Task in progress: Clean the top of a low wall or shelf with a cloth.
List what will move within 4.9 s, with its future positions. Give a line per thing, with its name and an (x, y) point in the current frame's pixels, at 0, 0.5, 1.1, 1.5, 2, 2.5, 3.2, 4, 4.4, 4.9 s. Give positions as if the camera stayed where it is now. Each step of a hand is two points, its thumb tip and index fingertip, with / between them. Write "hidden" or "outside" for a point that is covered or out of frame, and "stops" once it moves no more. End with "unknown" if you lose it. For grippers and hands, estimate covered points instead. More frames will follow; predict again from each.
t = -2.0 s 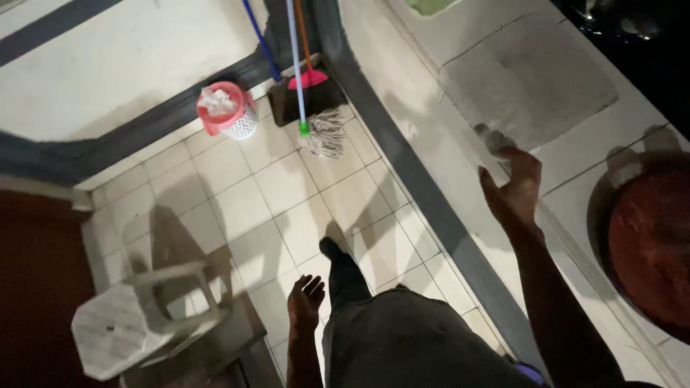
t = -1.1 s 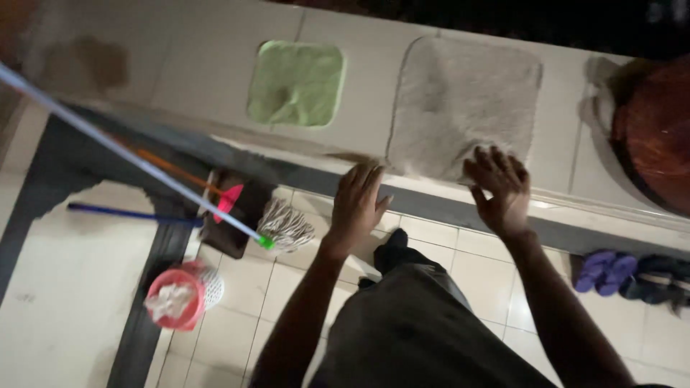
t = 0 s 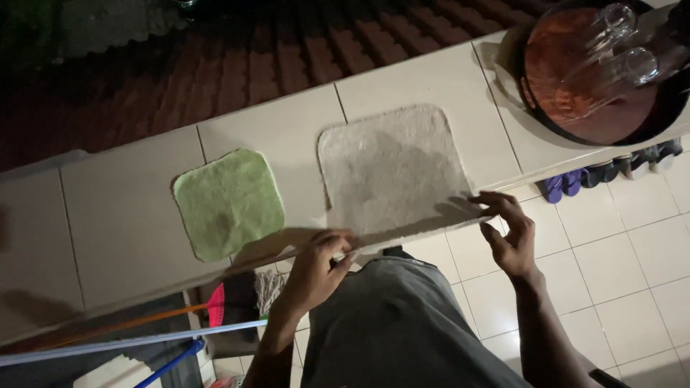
light grey cloth: (395, 176) (393, 171) (379, 145) (375, 147) (378, 159) (397, 160) (427, 166) (536, 165) (577, 215) (602, 226)
left hand: (354, 255)/(347, 256) (342, 184)/(337, 193) (315, 135)/(311, 140) (335, 172)/(319, 173) (331, 177)/(315, 170) (381, 173)/(363, 142) (403, 162)/(390, 154) (540, 141)/(551, 113) (577, 184)/(608, 157) (581, 200)/(619, 173)
right hand: (484, 224)/(476, 209) (471, 149)/(467, 147) (431, 95)/(435, 92) (440, 124)/(441, 110) (440, 144)/(436, 128) (422, 180)/(411, 150) (436, 196)/(431, 213) (593, 184)/(606, 179) (620, 236)/(623, 232) (632, 259)/(645, 243)

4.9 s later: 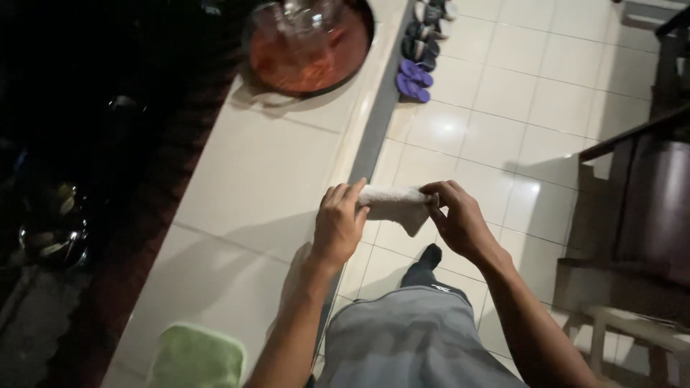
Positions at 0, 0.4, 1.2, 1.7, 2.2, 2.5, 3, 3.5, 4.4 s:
light grey cloth: (396, 205) (398, 204) (404, 237) (400, 230) (403, 227) (399, 230) (409, 240) (430, 248) (420, 213)
left hand: (367, 208)/(363, 179) (367, 210)/(365, 195) (363, 219)/(388, 211) (381, 229)/(406, 218) (359, 215)/(404, 203) (354, 217)/(396, 203) (355, 223)/(411, 204) (377, 221)/(423, 216) (388, 189)/(394, 188)
right hand: (429, 206)/(424, 190) (427, 205)/(426, 192) (433, 232)/(431, 215) (431, 231)/(437, 207) (411, 251)/(411, 239) (409, 250)/(410, 241) (437, 253)/(455, 228) (459, 240)/(451, 239) (446, 215)/(446, 209)

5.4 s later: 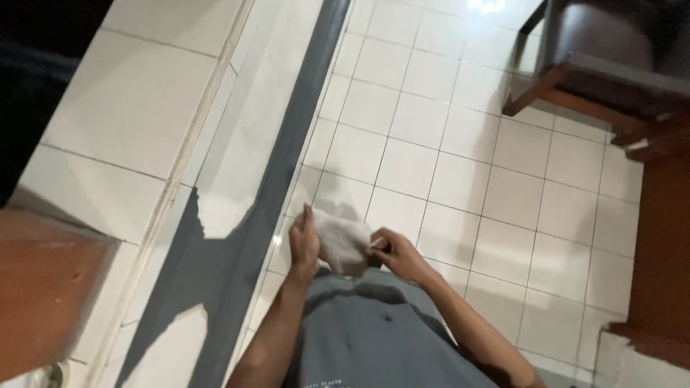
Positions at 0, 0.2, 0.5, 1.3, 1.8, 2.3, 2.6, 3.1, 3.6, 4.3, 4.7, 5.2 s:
light grey cloth: (343, 244) (330, 206) (314, 162) (280, 30) outside outside outside outside (269, 14) (248, 16) (261, 5) outside
left hand: (305, 206)/(320, 213) (296, 173)/(320, 185) (291, 123)/(297, 127) outside outside outside outside outside/(226, 0) (228, 16)/(213, 44) (210, 18)/(199, 56) (227, 8)/(220, 28) outside
right hand: (369, 250)/(371, 245) (386, 200)/(387, 195) (384, 128)/(383, 124) outside outside outside outside outside outside (204, 12)/outside outside outside

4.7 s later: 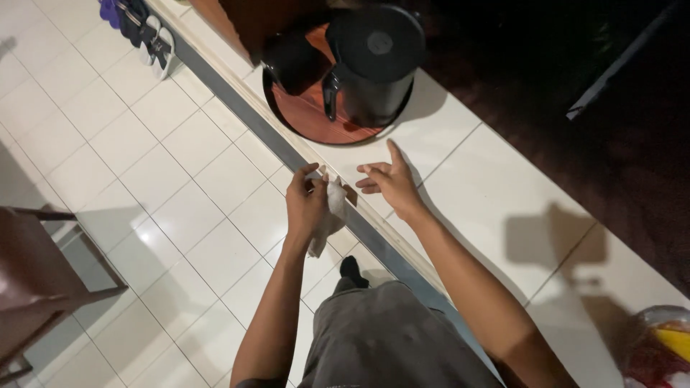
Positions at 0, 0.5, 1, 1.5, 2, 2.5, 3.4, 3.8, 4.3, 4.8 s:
light grey cloth: (331, 213) (382, 267) (435, 309) (473, 340) (488, 348) (460, 336) (392, 282) (381, 261) (361, 245) (336, 224)
grey basket of drink sachets: (660, 354) (660, 354) (660, 354) (660, 354) (607, 324) (557, 302) (457, 227) (436, 197) (416, 178) (405, 166)
left hand: (324, 178)/(317, 166) (380, 231)/(382, 229) (446, 278)/(447, 270) (520, 311)/(508, 280) (529, 312)/(528, 290) (485, 302)/(480, 274) (402, 239)/(389, 216) (390, 221)/(377, 192) (370, 205)/(360, 177) (332, 174)/(313, 152)
right hand: (370, 167)/(392, 141) (414, 243)/(407, 233) (488, 306)/(479, 293) outside/(573, 377) (613, 370)/(627, 348) (561, 338)/(569, 318) (478, 259)/(498, 230) (455, 234)/(479, 207) (438, 217)/(468, 197) (424, 206)/(458, 185)

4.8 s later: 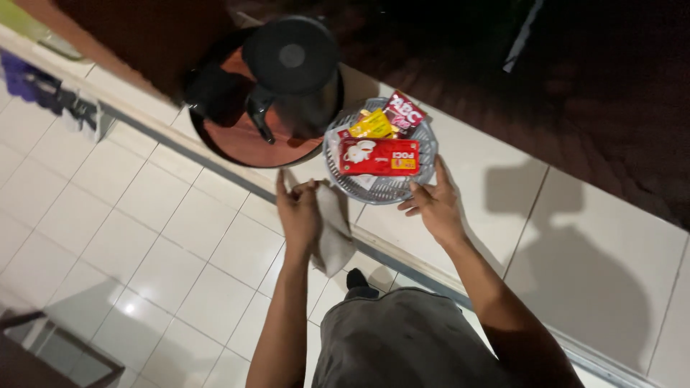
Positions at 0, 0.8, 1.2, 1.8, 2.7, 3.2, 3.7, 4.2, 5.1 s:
light grey cloth: (332, 232) (326, 236) (366, 257) (460, 302) outside outside outside outside outside
left hand: (311, 184)/(284, 169) (301, 187)/(284, 173) (375, 224)/(358, 217) (486, 292)/(470, 264) outside outside outside outside outside
right hand: (411, 184)/(435, 152) (402, 197)/(426, 163) (413, 221)/(424, 204) (468, 310)/(467, 294) outside outside outside outside outside

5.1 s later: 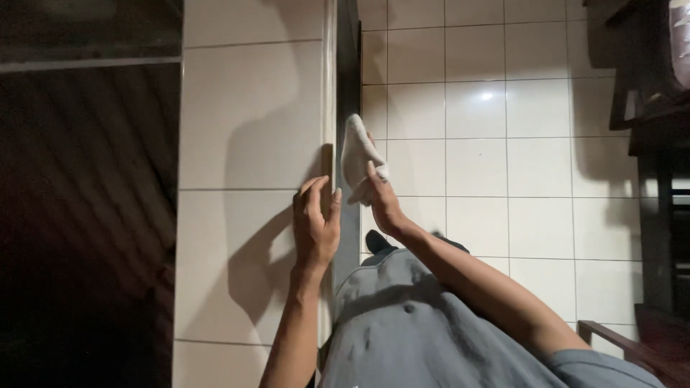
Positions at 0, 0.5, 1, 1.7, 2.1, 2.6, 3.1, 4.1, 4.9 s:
light grey cloth: (360, 158) (327, 160) (341, 99) (326, 216) (345, 73) (315, 162) (269, 146) (308, 256) (318, 171)
left hand: (337, 191)/(326, 177) (334, 199)/(314, 176) (325, 167)/(309, 147) (280, 221)/(261, 207) (286, 226)/(265, 211) (279, 241)/(251, 225) (298, 240)/(247, 225) (250, 244)/(238, 207) (259, 231)/(275, 201)
right hand: (372, 167)/(366, 151) (324, 216)/(307, 182) (330, 123)/(320, 92) (330, 256)/(309, 233) (323, 106)/(322, 77) (313, 208)/(292, 190) (256, 192)/(241, 169) (297, 300)/(297, 259) (311, 208)/(299, 175)

